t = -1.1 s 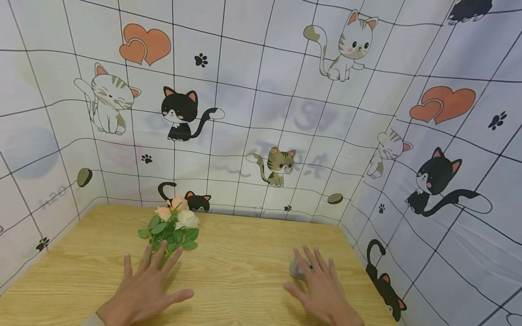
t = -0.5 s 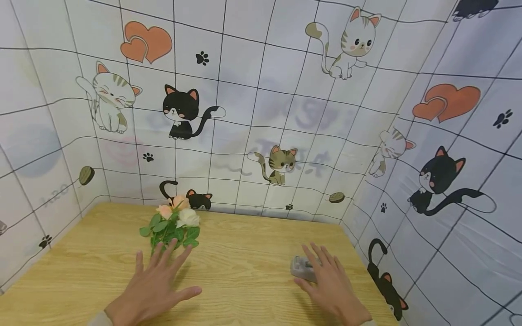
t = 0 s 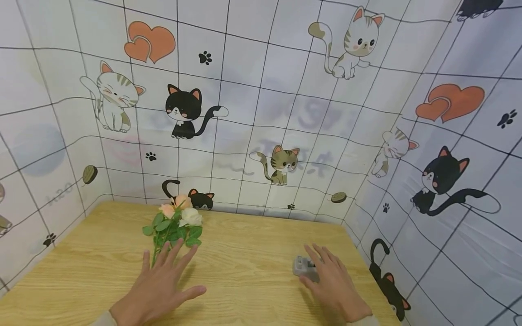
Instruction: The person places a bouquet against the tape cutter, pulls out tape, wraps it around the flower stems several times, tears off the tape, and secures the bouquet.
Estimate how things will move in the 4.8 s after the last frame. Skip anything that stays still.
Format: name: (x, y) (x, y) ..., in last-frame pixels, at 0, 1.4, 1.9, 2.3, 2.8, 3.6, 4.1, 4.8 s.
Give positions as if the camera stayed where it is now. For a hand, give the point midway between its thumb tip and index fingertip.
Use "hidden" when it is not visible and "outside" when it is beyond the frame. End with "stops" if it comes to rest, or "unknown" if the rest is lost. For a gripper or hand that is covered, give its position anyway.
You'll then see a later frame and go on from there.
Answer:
gray tape dispenser: (307, 267) (310, 266) (309, 267) (303, 269) (291, 270) (272, 269) (258, 269) (241, 268)
left hand: (205, 266) (219, 272) (225, 272) (229, 273) (231, 272) (231, 269) (227, 267) (218, 267)
right hand: (305, 261) (312, 265) (313, 263) (306, 265) (294, 267) (275, 269) (261, 268) (244, 267)

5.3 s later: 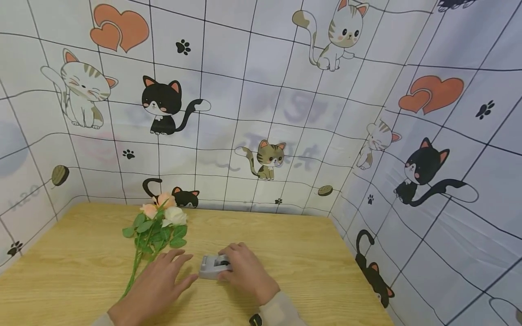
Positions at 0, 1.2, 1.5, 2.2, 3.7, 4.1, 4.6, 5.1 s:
gray tape dispenser: (217, 266) (193, 267) stops
left hand: (199, 268) (192, 261) (193, 260) (188, 264) (177, 257) (176, 256) (152, 245) (135, 249)
right hand: (221, 266) (195, 266) stops

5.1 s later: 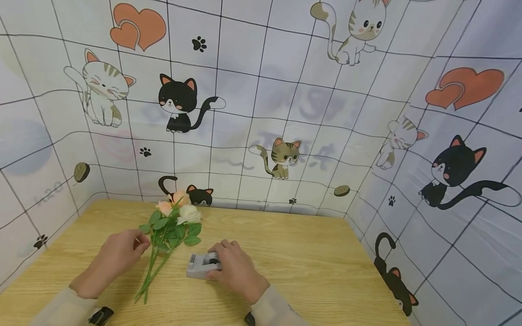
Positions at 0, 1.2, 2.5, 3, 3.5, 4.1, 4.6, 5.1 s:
bouquet of peach and white roses: (167, 233) (167, 233) (167, 230) (166, 227) (167, 220) (166, 218) stops
left hand: (151, 246) (150, 263) (153, 266) (159, 263) (162, 252) (167, 249) (170, 249) (174, 249)
right hand: (211, 265) (211, 265) (210, 265) (209, 265) (210, 265) (181, 273) (158, 276) (158, 279)

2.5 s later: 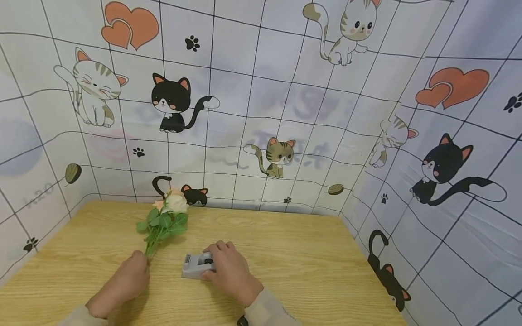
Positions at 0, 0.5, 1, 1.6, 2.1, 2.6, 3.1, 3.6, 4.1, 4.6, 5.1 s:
bouquet of peach and white roses: (161, 230) (160, 227) (160, 220) (160, 218) (159, 219) (161, 216) (162, 220) (154, 225) (155, 226) (158, 227) (162, 226)
left hand: (148, 267) (153, 263) (156, 253) (161, 250) (164, 249) (169, 249) (171, 252) (164, 253) (164, 256) (165, 253) (168, 253)
right hand: (205, 264) (204, 264) (205, 264) (175, 273) (152, 277) (153, 280) (154, 282) (149, 283) (144, 288) (148, 282) (151, 282)

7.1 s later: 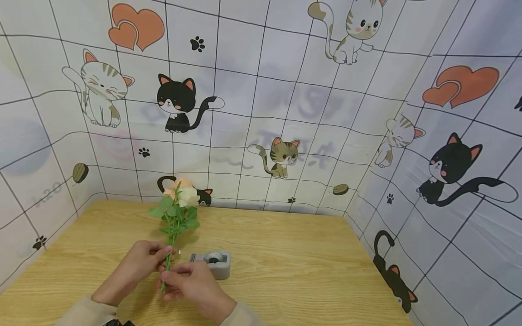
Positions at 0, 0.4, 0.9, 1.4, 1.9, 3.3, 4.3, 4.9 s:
bouquet of peach and white roses: (175, 223) (174, 224) (175, 223) (176, 224) (178, 224) (176, 227) (183, 231) (185, 236)
left hand: (175, 251) (176, 251) (178, 253) (178, 254) (179, 253) (182, 255) (184, 256) (184, 259)
right hand: (162, 277) (167, 275) (167, 277) (167, 278) (167, 277) (173, 277) stops

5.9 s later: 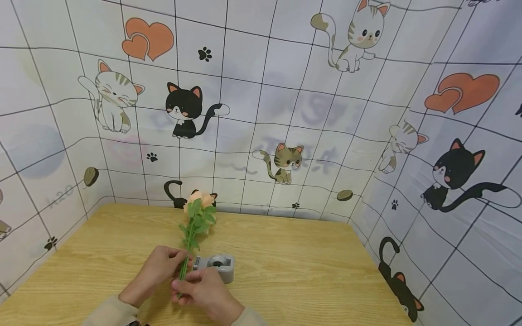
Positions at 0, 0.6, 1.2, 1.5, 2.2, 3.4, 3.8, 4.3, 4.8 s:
bouquet of peach and white roses: (193, 232) (195, 230) (194, 233) (195, 231) (188, 228) (182, 226) (189, 225) (185, 221) (180, 219)
left hand: (191, 257) (194, 254) (193, 257) (194, 257) (186, 250) (175, 249) (182, 245) stops
right hand: (175, 286) (175, 288) (190, 273) (211, 261) (214, 261) (213, 261) (187, 268) (158, 287) (158, 285)

